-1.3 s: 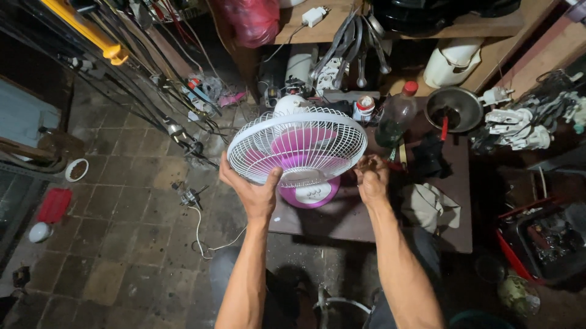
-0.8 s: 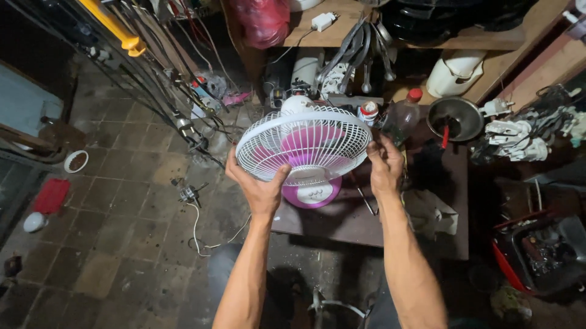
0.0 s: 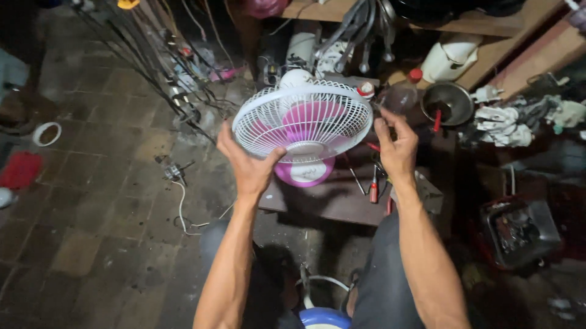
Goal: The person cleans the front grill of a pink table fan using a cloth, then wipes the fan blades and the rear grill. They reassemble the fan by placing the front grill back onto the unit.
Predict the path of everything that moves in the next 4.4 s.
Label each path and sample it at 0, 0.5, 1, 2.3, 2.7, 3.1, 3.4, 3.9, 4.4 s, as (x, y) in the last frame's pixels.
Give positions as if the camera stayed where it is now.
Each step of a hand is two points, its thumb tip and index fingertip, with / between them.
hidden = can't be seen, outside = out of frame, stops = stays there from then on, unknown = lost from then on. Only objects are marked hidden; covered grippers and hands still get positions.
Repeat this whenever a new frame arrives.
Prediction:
left hand: (287, 150)/(228, 124) (285, 183)/(266, 172) (299, 174)/(286, 160) (295, 174)/(296, 166) (297, 169)/(299, 164) (297, 173)/(298, 164) (297, 172)/(297, 162) (288, 171)/(288, 163) (252, 161)/(261, 144)
right hand: (376, 125)/(379, 117) (348, 167)/(353, 164) (366, 154)/(373, 152) (362, 161)/(368, 156) (355, 155)/(369, 149) (358, 156)/(371, 152) (360, 159)/(370, 155) (366, 162)/(380, 156) (362, 160)/(368, 152)

